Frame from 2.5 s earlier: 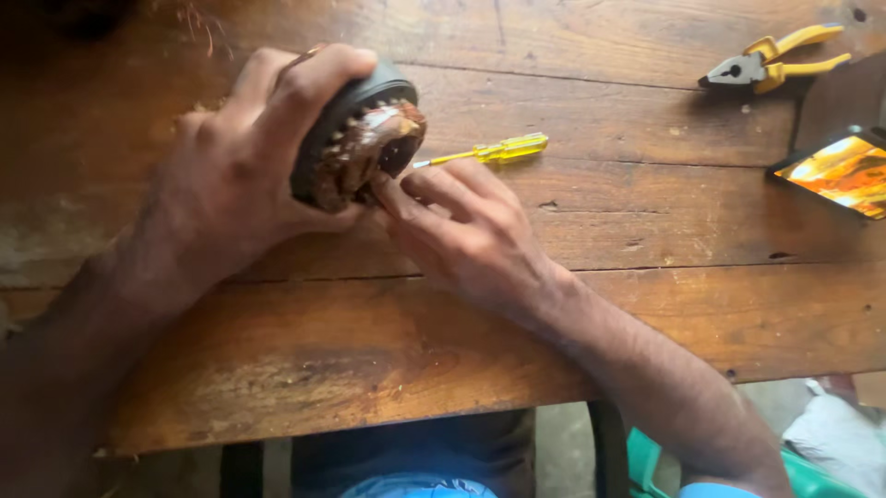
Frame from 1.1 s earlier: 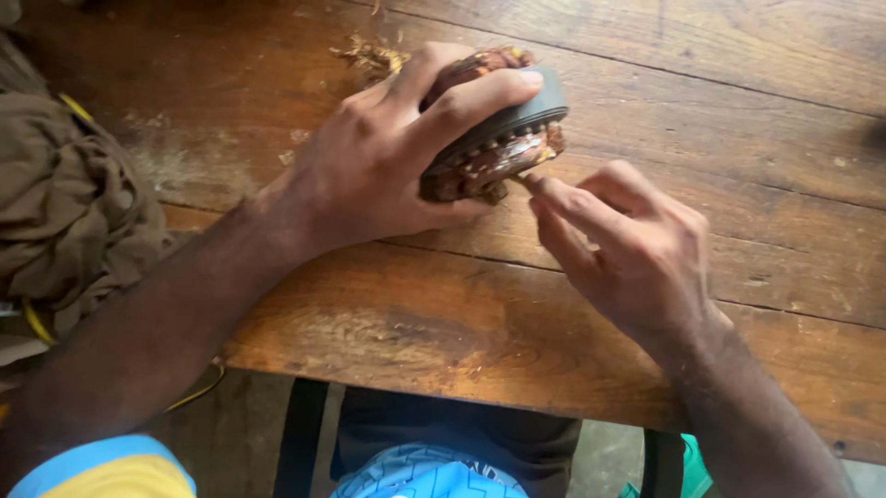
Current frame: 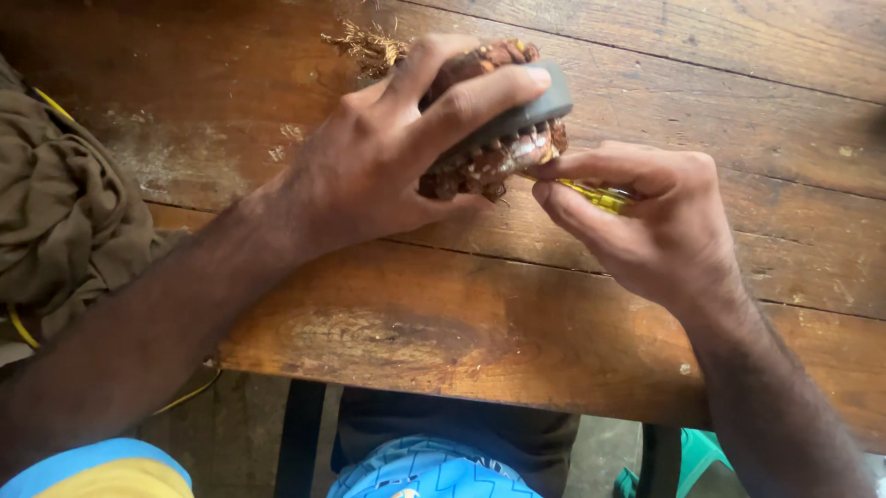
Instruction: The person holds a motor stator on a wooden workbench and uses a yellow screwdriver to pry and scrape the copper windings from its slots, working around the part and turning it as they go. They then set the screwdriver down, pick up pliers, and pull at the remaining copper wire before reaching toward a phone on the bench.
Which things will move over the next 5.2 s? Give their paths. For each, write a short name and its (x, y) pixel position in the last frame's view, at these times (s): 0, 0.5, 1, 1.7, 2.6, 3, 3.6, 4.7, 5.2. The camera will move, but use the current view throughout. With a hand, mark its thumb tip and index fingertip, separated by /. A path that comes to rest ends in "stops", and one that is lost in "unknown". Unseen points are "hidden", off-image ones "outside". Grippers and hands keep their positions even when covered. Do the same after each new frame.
grey motor stator with copper windings: (493, 122) (493, 122) (498, 119) (506, 118) (517, 109) (518, 111) (341, 128) (277, 110) (342, 80)
yellow screwdriver: (574, 188) (559, 201) (561, 210) (566, 201) (558, 188) (563, 183) hidden (398, 200) (458, 175)
left hand: (491, 213)/(526, 85) (492, 212)/(523, 86) (494, 216)/(530, 84) (506, 199)/(536, 82) (517, 211)/(548, 61) (518, 206)/(555, 64) (359, 220)/(349, 76) (325, 168)/(283, 28) (381, 150)/(391, 20)
right hand: (548, 193)/(543, 173) (535, 202)/(535, 181) (538, 203)/(539, 186) (550, 197)/(539, 179) (562, 208)/(557, 169) (569, 203)/(559, 164) (426, 222)/(395, 179) (385, 222)/(359, 174) (429, 187)/(416, 140)

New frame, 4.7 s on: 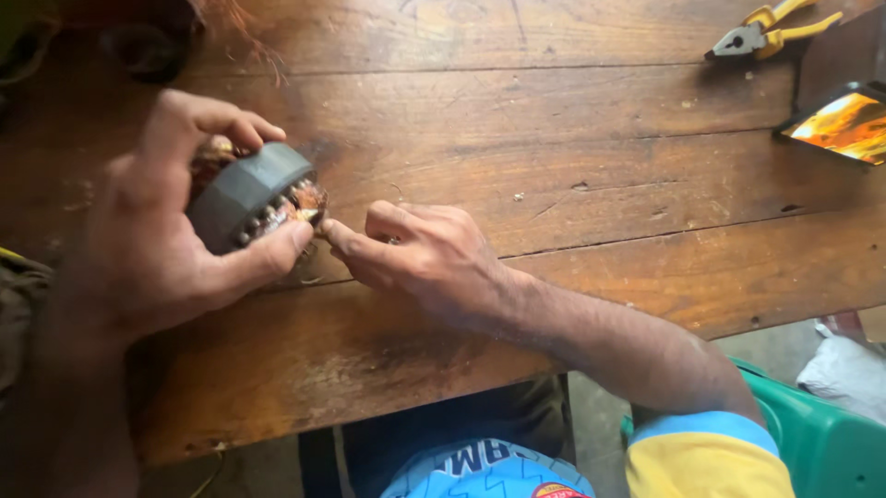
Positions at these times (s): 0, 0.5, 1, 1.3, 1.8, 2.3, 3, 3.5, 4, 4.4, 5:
grey motor stator with copper windings: (249, 196) (294, 158) (309, 141) (308, 147) (312, 145) (313, 144) (336, 138) (327, 136) (322, 143) stops
yellow screwdriver: (363, 238) (405, 205) (420, 182) (400, 180) (416, 189) (402, 188) (405, 201) (413, 198) (423, 205) (416, 211) (396, 215)
left hand: (299, 230)/(238, 133) (340, 203)/(320, 104) (318, 183)/(286, 100) (318, 190)/(292, 113) (318, 190)/(290, 112) (329, 185)/(288, 117) (334, 153)/(309, 77) (330, 147)/(302, 71) (311, 159)/(286, 89) (334, 163)/(290, 86) (329, 163)/(294, 98)
right hand: (357, 259)/(326, 227) (385, 220)/(365, 187) (403, 202)/(381, 159) (399, 200)/(394, 162) (402, 207)/(392, 171) (404, 213)/(393, 179) (385, 210)/(385, 200) (389, 203)/(397, 184) (401, 213)/(401, 197) (395, 217)/(392, 204) (379, 214)/(374, 206)

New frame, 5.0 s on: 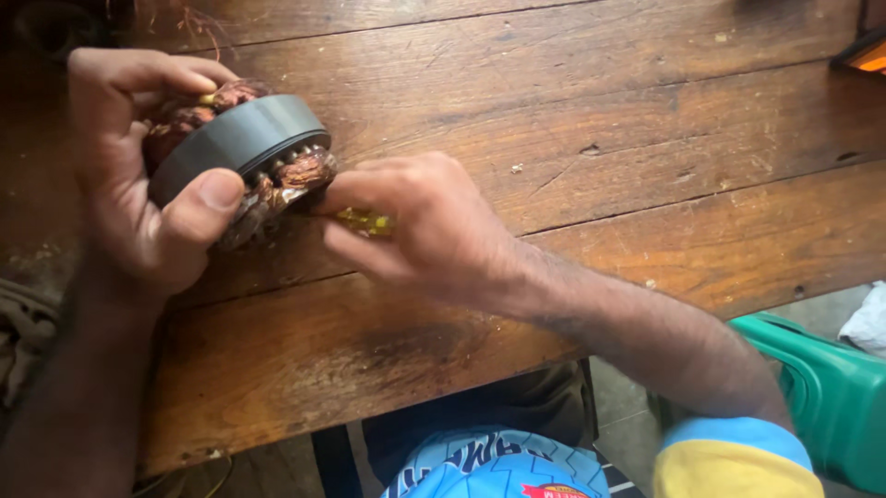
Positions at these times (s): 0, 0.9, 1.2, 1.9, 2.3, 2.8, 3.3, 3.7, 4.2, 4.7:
grey motor stator with copper windings: (239, 156) (230, 140) (233, 132) (228, 122) (223, 118) (220, 122) (231, 129) (243, 136) (226, 105) (193, 83)
yellow screwdriver: (349, 217) (362, 211) (361, 203) (379, 177) (372, 184) (379, 177) (384, 182) (385, 186) (384, 168) (353, 159)
left hand: (239, 175)/(197, 97) (227, 173)/(203, 77) (229, 162)/(196, 72) (231, 155)/(179, 59) (234, 148)/(179, 42) (246, 153)/(168, 41) (261, 160)/(172, 39) (274, 162)/(195, 59) (228, 120)/(183, 25) (189, 93)/(166, 27)
right hand: (327, 218)/(324, 209) (337, 215)/(331, 198) (331, 207)/(327, 191) (354, 179)/(358, 170) (344, 185)/(344, 174) (340, 179)/(349, 173) (349, 186)/(363, 178) (352, 190)/(368, 184) (358, 169)/(370, 174) (351, 156)/(356, 165)

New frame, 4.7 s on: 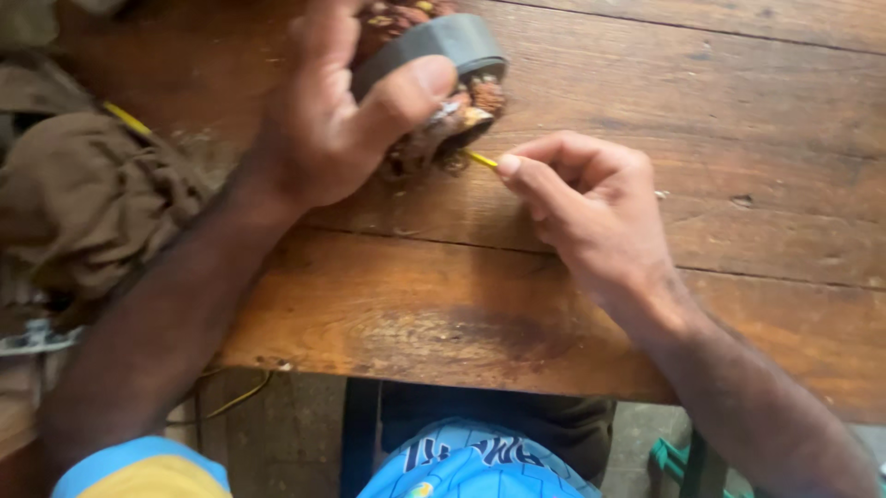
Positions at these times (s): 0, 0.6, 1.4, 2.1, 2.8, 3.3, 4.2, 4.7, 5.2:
grey motor stator with copper windings: (426, 76) (426, 82) (427, 91) (430, 98) (434, 99) (453, 101) (454, 79) (461, 88) (450, 90)
yellow screwdriver: (507, 169) (515, 188) hidden hidden (466, 190) (513, 189) (645, 254) (716, 290) (668, 290)
left hand: (424, 85)/(423, 23) (422, 83)/(399, 9) (431, 97)/(396, 10) (441, 110)/(397, 18) (443, 114)/(405, 20) (455, 108)/(420, 22) (461, 106)/(435, 22) (464, 109)/(450, 73) (456, 105)/(440, 95)
right hand: (509, 166)/(505, 173) (508, 187)/(512, 163) (498, 184)/(499, 146) (524, 169)/(524, 140) (480, 190)/(480, 158) (495, 200)/(515, 183) (866, 219)/(819, 205) (784, 209)/(753, 198) (707, 204)/(688, 192)

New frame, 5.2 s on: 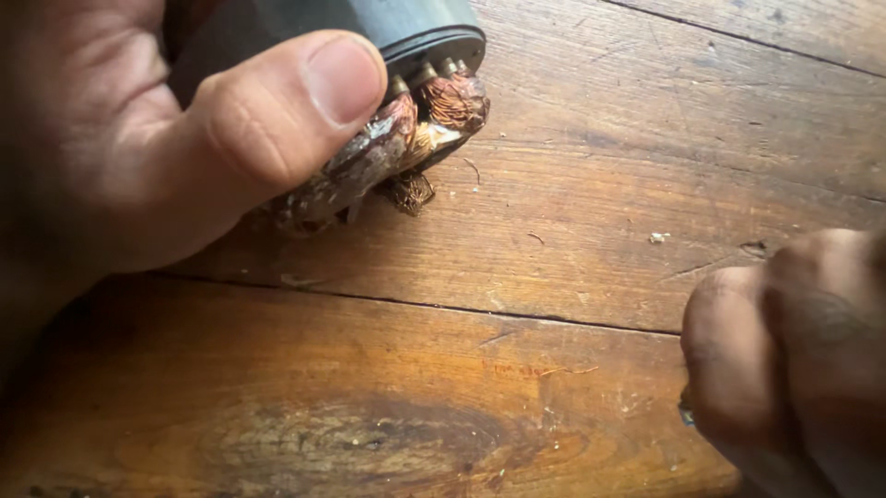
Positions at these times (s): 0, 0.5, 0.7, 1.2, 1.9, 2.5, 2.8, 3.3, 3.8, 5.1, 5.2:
grey motor stator with copper windings: (332, 62) (348, 123) (319, 108) (321, 64) (312, 71) (337, 83) (342, 83) (340, 85) (329, 72) (329, 104) (343, 124)
yellow screwdriver: (688, 408) (655, 361) (663, 371) (688, 403) (499, 223) (527, 238) (525, 242) (518, 232) (505, 222) (504, 243) (496, 248)
left hand: (337, 87)/(321, 74) (342, 163)/(322, 119) (324, 193)/(310, 130) (361, 132)/outside (342, 100)/outside (360, 120)/outside (364, 122)/outside (366, 113)/outside (357, 91)/outside (360, 134)/outside (375, 149)/outside
right hand: (747, 278)/(712, 255) (653, 255)/(630, 239) (612, 249)/(595, 234) (672, 221)/(662, 192) (492, 251)/(469, 163) (476, 254)/(492, 211) (481, 255)/(497, 218) (478, 226)/(485, 230) (492, 191)/(481, 214) (454, 238)/(472, 231) (454, 244)/(471, 236)

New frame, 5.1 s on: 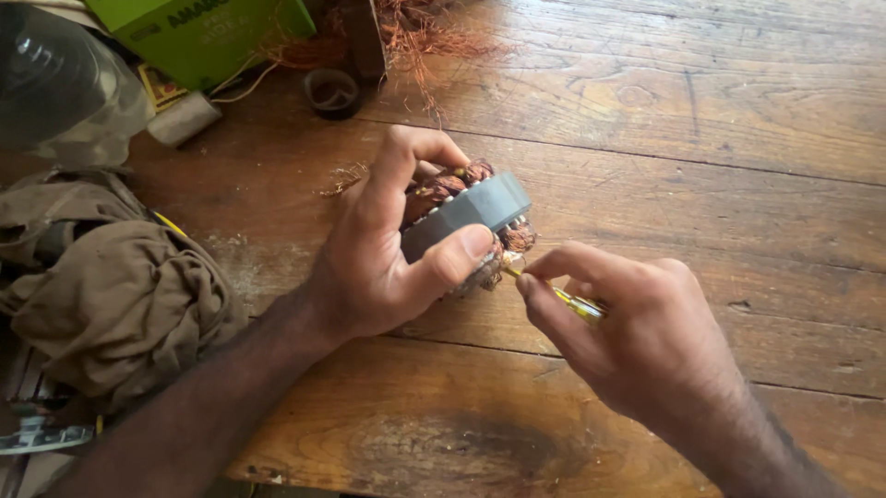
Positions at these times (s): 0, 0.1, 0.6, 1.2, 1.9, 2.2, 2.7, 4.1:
grey motor stator with copper windings: (465, 224) (473, 233) (475, 237) (476, 237) (488, 249) (487, 246) (485, 240) (467, 227)
yellow screwdriver: (556, 293) (552, 297) (556, 307) (559, 307) (552, 321) (537, 330) (527, 303) hidden
left hand: (481, 238)/(455, 164) (489, 244)/(459, 169) (492, 256)/(463, 182) (495, 258)/(464, 184) (505, 275)/(474, 199) (509, 272)/(472, 198) (502, 252)/(471, 177) (472, 236)/(448, 167)
right hand: (525, 290)/(536, 287) (525, 295)/(535, 290) (526, 301)/(537, 294) (531, 305)/(539, 289) (528, 313)/(541, 304) (526, 345)/(527, 305) (514, 319)/(525, 306) (526, 267)/(508, 277)

